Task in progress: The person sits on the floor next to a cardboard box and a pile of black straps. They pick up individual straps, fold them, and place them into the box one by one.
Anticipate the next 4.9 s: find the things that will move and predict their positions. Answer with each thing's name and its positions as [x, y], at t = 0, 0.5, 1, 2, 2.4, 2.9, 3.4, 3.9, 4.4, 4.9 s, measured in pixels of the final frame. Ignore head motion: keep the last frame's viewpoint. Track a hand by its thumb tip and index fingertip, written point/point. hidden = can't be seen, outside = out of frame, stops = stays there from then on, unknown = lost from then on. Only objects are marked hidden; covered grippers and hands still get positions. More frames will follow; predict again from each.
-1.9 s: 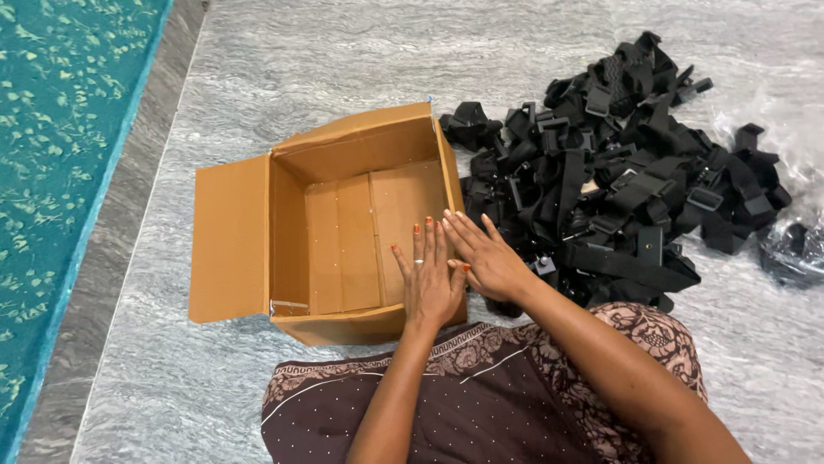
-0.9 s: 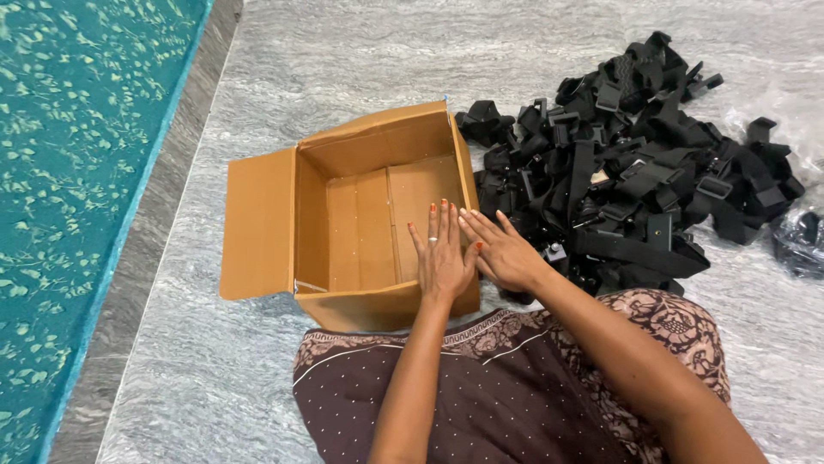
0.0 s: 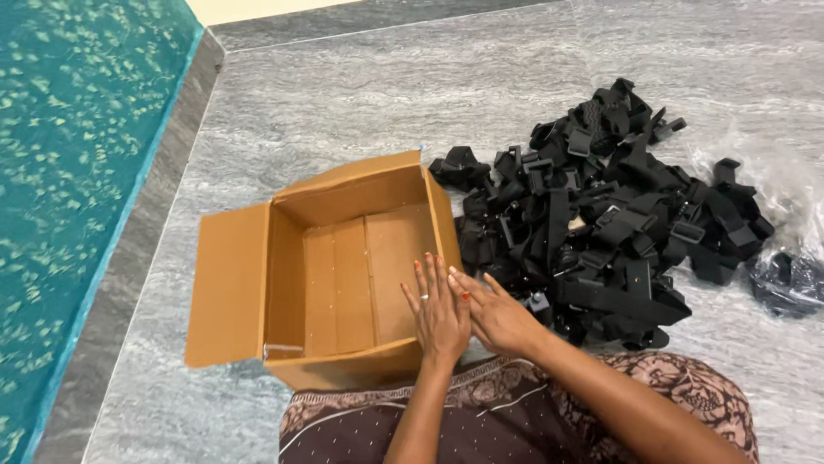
black head strap with mount: [506, 342] [506, 342] [506, 342] [506, 318] [498, 308] [504, 289] [497, 319] [495, 304] [487, 332] [496, 297]
left hand: [463, 289]/[436, 258] [459, 281]/[437, 250] [475, 293]/[467, 266] [492, 303]/[486, 287] [478, 298]/[475, 284] [491, 299]/[478, 279] [520, 350]/[491, 277] [491, 302]/[484, 284] [472, 301]/[478, 272] [508, 332]/[480, 271]
right hand: [467, 318]/[453, 278] [536, 286]/[521, 261] [561, 280]/[571, 265] [546, 251]/[543, 255] [523, 298]/[521, 283] [532, 283]/[525, 268] [524, 314]/[516, 297] [528, 285]/[515, 284] [558, 261]/[560, 238] [532, 299]/[520, 281]

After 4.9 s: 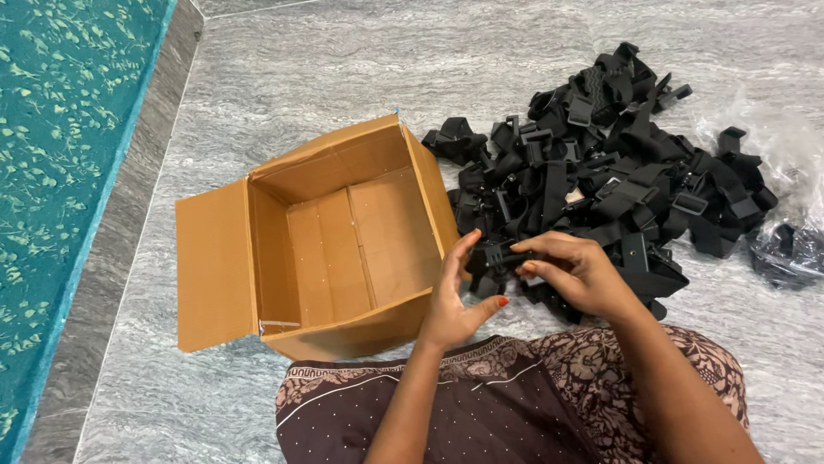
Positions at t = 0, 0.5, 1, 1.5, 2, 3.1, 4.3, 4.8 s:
black head strap with mount: [493, 267] [494, 279] [488, 280] [491, 300] [489, 290] [481, 313] [506, 278] [516, 301]
left hand: [506, 302]/[476, 240] [521, 304]/[489, 262] [516, 306]/[485, 263] [507, 319]/[501, 277] [499, 292]/[491, 262] [467, 269]/[476, 265] [500, 303]/[486, 259] [508, 292]/[504, 281]
right hand: [530, 267]/[518, 249] [521, 268]/[518, 251] [516, 277]/[519, 260] [512, 295]/[509, 279] [505, 277]/[500, 261] [506, 292]/[500, 273] [531, 257]/[525, 241] [526, 246]/[504, 251]

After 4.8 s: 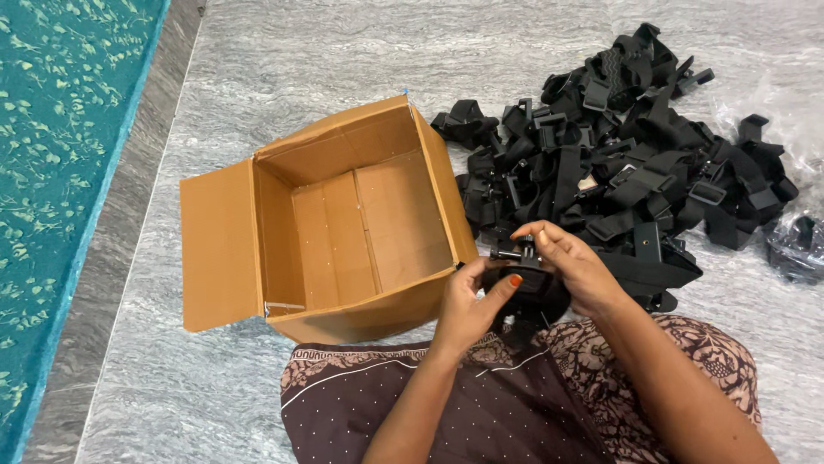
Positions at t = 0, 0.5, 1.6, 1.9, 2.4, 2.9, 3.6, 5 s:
black head strap with mount: [525, 289] [501, 261] [487, 292] stops
left hand: [517, 280]/[514, 268] [502, 273]/[482, 240] [490, 274]/[494, 260] [502, 283]/[502, 266] [485, 271]/[492, 260] [480, 268]/[495, 262] stops
right hand: [538, 232]/[515, 237] [540, 243]/[529, 226] [518, 275]/[513, 254] [518, 268]/[520, 268] [520, 282]/[513, 248] [528, 278]/[516, 247] [531, 280]/[521, 270] [517, 287]/[518, 264]

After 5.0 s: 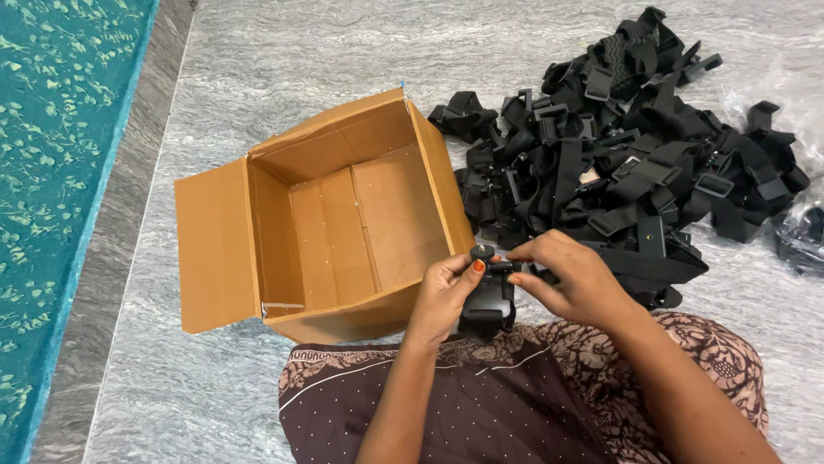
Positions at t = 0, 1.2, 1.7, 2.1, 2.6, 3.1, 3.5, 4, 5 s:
black head strap with mount: [489, 293] [496, 277] [503, 282] [461, 273] [443, 295] [453, 268] [471, 249] [500, 257] [519, 263]
left hand: [481, 264]/[496, 260] [495, 278]/[480, 234] [486, 276]/[486, 250] [448, 255]/[443, 237] [411, 272]/[444, 224] [380, 256]/[386, 251] [404, 253]/[410, 245] [426, 262]/[442, 221] [453, 287]/[458, 221]
right hand: [516, 283]/[517, 259] [507, 288]/[501, 269] [527, 281]/[531, 276] [505, 303]/[520, 288] [517, 291]/[485, 226] [555, 341]/[500, 303] [544, 237]/[535, 213] [562, 224]/[560, 195] [571, 202]/[586, 178]

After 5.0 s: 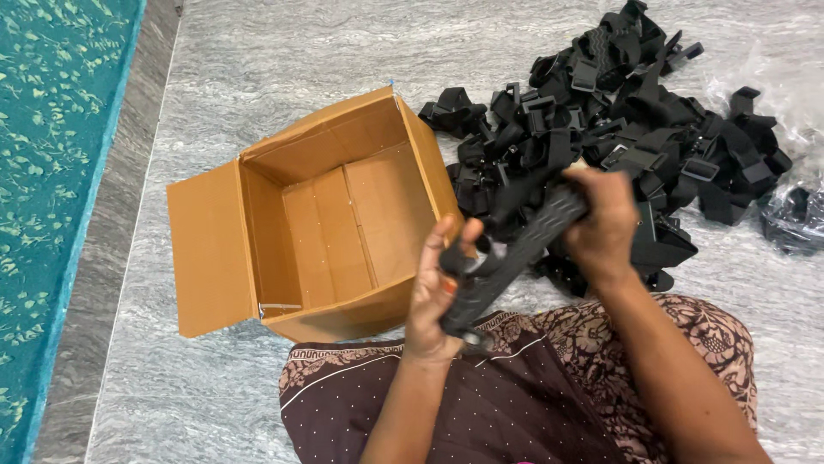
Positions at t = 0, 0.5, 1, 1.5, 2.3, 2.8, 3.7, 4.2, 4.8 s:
black head strap with mount: [512, 255] [542, 222] [545, 245] [513, 271] [527, 301] [504, 256] [478, 244] [471, 266] [475, 273]
left hand: [448, 280]/[452, 216] [475, 284]/[448, 211] [544, 322]/[541, 266] [509, 303]/[455, 223] [523, 304]/[515, 262] [513, 277]/[482, 226] [486, 266]/[468, 227] [464, 260]/[460, 245] [459, 266]/[464, 249]
right hand: [561, 196]/[575, 171] [622, 165]/[632, 152] [643, 153]/[590, 163] [561, 264]/[528, 257] [536, 277]/[512, 248] [530, 274]/[523, 258] [497, 284]/[489, 242] [519, 258]/[511, 229] [498, 287]/[495, 255]

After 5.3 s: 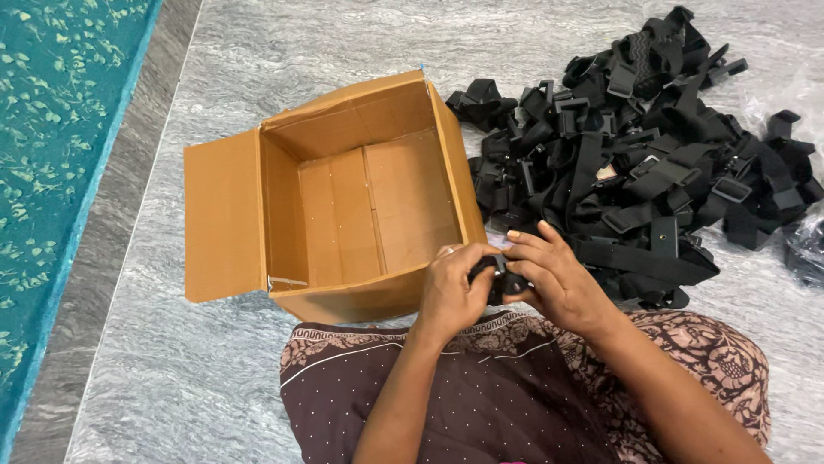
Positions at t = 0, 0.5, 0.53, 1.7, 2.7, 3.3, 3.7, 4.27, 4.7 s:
black head strap with mount: [500, 278] [507, 273] [507, 273] [503, 276] [384, 188] [401, 211] [419, 231] [406, 224] [406, 224]
black strap with phone clamp: hidden hidden hidden hidden hidden [541, 228] [541, 228] [532, 229] [536, 189]
left hand: [492, 268]/[495, 255] [494, 269]/[497, 256] [493, 268]/[496, 255] [496, 269]/[497, 255] [356, 192]/[347, 186] [410, 216]/[409, 201] [427, 217]/[424, 197] [444, 216]/[446, 198] [452, 221]/[456, 205]
right hand: [505, 297]/[513, 266] [512, 275]/[517, 251] [512, 275]/[518, 247] [536, 269]/[535, 239] [554, 234]/[558, 203] [559, 231]/[563, 213] [542, 238]/[538, 217] [535, 240]/[537, 222] [558, 208]/[582, 176]

